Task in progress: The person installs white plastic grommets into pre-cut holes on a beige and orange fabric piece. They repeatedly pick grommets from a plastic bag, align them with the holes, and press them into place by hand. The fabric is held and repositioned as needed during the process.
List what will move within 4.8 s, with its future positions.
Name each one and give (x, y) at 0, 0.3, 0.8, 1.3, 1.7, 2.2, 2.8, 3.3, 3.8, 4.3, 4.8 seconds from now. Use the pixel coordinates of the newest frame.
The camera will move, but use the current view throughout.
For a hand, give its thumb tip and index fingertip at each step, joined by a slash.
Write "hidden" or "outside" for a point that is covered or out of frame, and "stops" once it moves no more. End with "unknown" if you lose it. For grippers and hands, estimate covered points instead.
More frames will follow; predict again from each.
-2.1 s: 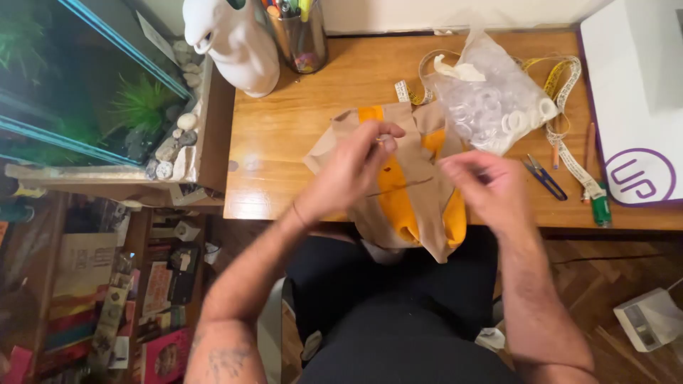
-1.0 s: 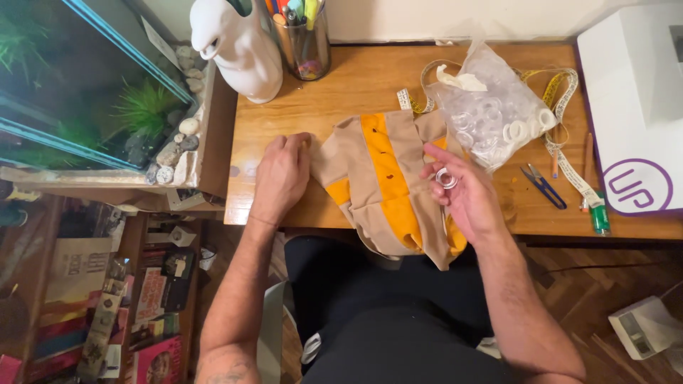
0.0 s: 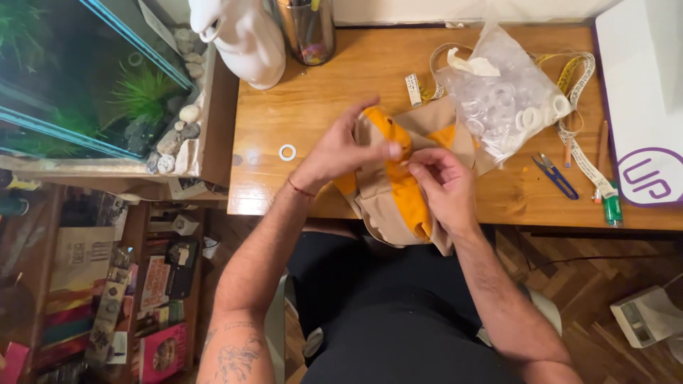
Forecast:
clear plastic grommet ring: (406, 163) (404, 163) (403, 166) (401, 171) (400, 175) (398, 180) hidden hidden hidden hidden hidden
left hand: (394, 153)/(374, 99) (391, 134)/(377, 128) (373, 134)/(376, 138) (417, 203)/(385, 143) (400, 172)/(377, 152) (396, 179)/(377, 138) (401, 183)/(384, 158) (405, 187)/(389, 163) (401, 192)/(397, 173) (396, 224)/(398, 225) (399, 181)/(403, 183)
right hand: (409, 166)/(413, 153) (411, 164)/(415, 155) (408, 166)/(409, 164) (412, 167)/(412, 170) (400, 166)/(425, 143) (406, 189)/(412, 168) (398, 187)/(407, 168) (399, 188)/(412, 163) (404, 194)/(411, 179) (447, 224)/(435, 178) (411, 191)/(405, 176)

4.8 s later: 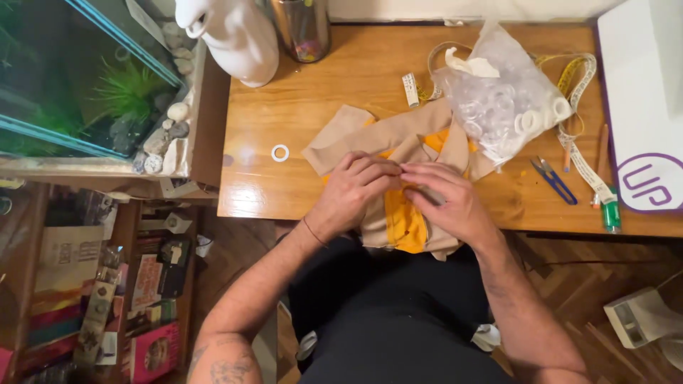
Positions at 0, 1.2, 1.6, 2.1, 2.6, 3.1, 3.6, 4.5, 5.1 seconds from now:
beige and orange fabric piece: (403, 171) (400, 170) (400, 171) (401, 170) (401, 170) (400, 170) (405, 173) (387, 171) (399, 174)
white plastic grommet ring: (280, 154) (280, 154) (280, 154) (280, 154) (280, 154) (280, 154) (280, 154) (281, 154) (393, 197)
clear plastic grommet ring: hidden (395, 191) (395, 192) (395, 192) (392, 194) (392, 191) (408, 198) (393, 171) hidden
left hand: (393, 183)/(398, 185) (389, 211)/(395, 205) (386, 205)/(397, 201) (388, 205)/(395, 201) (385, 207)/(391, 201) (384, 202)/(393, 195) (394, 218)/(402, 213) (286, 159)/(274, 150) (395, 191)/(389, 181)
right hand: (406, 193)/(401, 176) (400, 200)/(398, 197) (403, 201)/(406, 197) (405, 198)/(404, 196) (414, 187)/(404, 190) (438, 184)/(419, 173) (422, 195)/(406, 210) (403, 170)/(404, 165) (399, 197)/(403, 190)

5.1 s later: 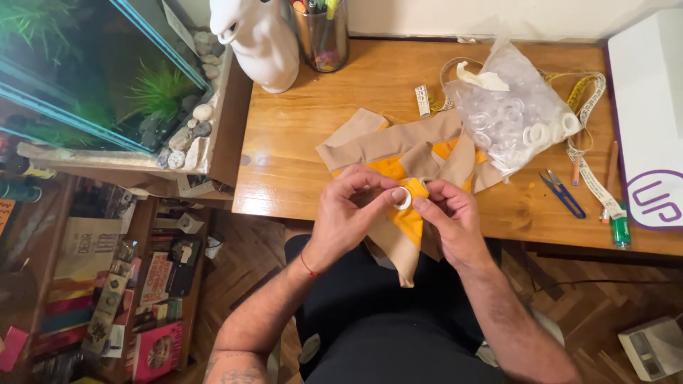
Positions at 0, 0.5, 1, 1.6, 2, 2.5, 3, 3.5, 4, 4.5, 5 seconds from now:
white plastic grommet ring: (401, 198) (412, 211) (422, 219) (417, 221) (417, 218) (414, 213) (413, 208) (387, 189) (394, 177) (386, 176) (388, 180)
left hand: (404, 193)/(398, 183) (410, 213)/(404, 203) (415, 218)/(417, 208) (413, 220)/(410, 206) (411, 218)/(410, 208) (405, 209)/(408, 203) (405, 203)/(406, 200) (383, 159)/(403, 149) (397, 142)/(397, 174) (403, 139)/(401, 172) (378, 138)/(366, 166)
right hand: (407, 200)/(411, 194) (408, 219)/(423, 203) (416, 225)/(434, 208) (418, 227)/(426, 212) (417, 221)/(422, 206) (421, 210)/(423, 200) (419, 205)/(417, 197) (394, 192)/(409, 184) (411, 196)/(394, 190) (409, 216)/(389, 189) (406, 196)/(389, 193)

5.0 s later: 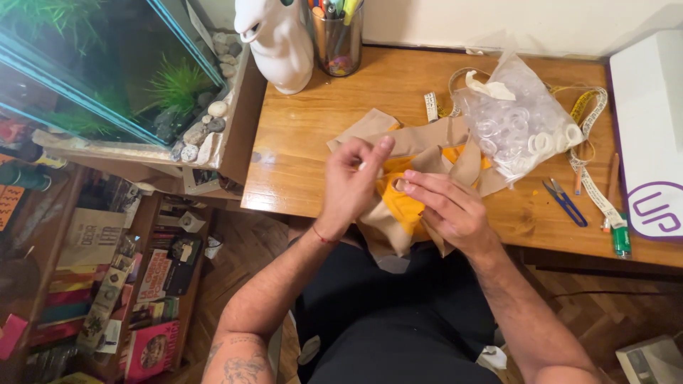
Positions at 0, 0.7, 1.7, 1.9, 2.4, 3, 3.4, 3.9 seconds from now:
beige and orange fabric piece: (412, 173) (418, 171) (418, 179) (416, 181) stops
white plastic grommet ring: (398, 177) (401, 181) (416, 204) (415, 211) (418, 225) (421, 243) (421, 245) (411, 240)
left hand: (389, 138)/(376, 164) (401, 180)/(403, 166) (386, 250)/(410, 200) (400, 227)/(410, 212) (400, 242)/(414, 235) (403, 254)/(419, 248) (406, 260)/(420, 255) (395, 262)/(407, 247)
right hand: (416, 193)/(400, 189) (415, 192)/(409, 186) (418, 209)/(423, 200) (423, 219)/(429, 212) (433, 234)/(428, 232) (431, 247)/(430, 243) (432, 250)/(428, 245) (426, 238)/(421, 240)

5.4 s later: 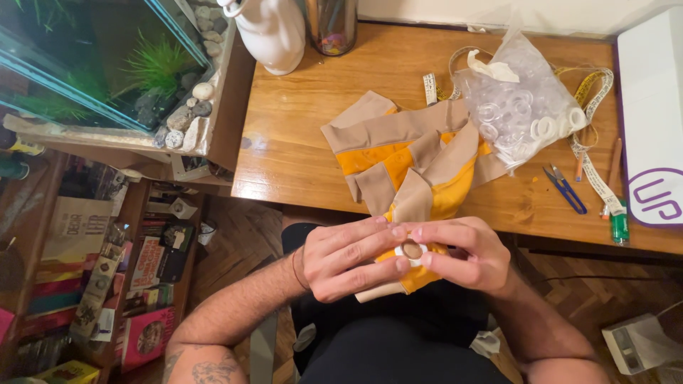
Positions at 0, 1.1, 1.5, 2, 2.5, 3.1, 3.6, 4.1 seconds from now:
white plastic grommet ring: (411, 252) (392, 222) (410, 216) (409, 212) (415, 217) (413, 214) (417, 219) (416, 219)
left hand: (395, 277)/(410, 266) (375, 239)/(390, 233) (385, 239)/(407, 230) (376, 264)/(407, 228) (408, 216)/(397, 189) (403, 210)/(407, 197) (407, 213)/(410, 207) (408, 210)/(412, 208)
right hand: (435, 266)/(424, 266) (440, 226)/(442, 191) (426, 218)/(423, 203) (417, 210)/(405, 227) (424, 209)/(405, 221) (426, 208)/(414, 211) stops

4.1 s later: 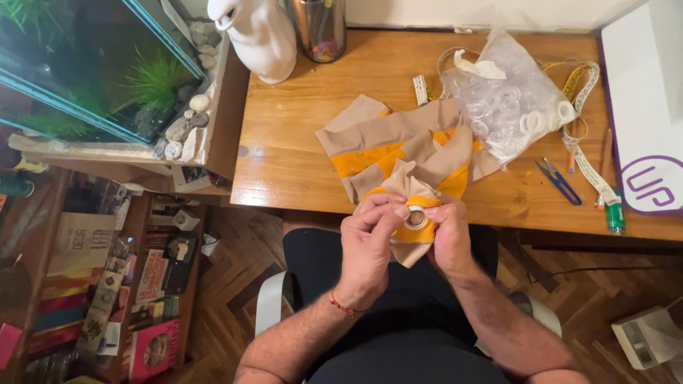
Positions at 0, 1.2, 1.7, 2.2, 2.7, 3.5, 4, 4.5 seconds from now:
left hand: (406, 209)/(410, 207) (404, 216)/(404, 216) (406, 219)/(413, 219) (410, 228)/(416, 221) (408, 235)/(413, 229) (407, 229)/(410, 224) (401, 219)/(399, 225) (404, 224)/(398, 234)
right hand: (422, 209)/(412, 206) (418, 202)/(416, 208) (420, 203)/(417, 210) (427, 211)/(422, 214) (424, 214)/(424, 222) (422, 203)/(430, 220) (412, 212)/(413, 220) (414, 218)/(424, 235)

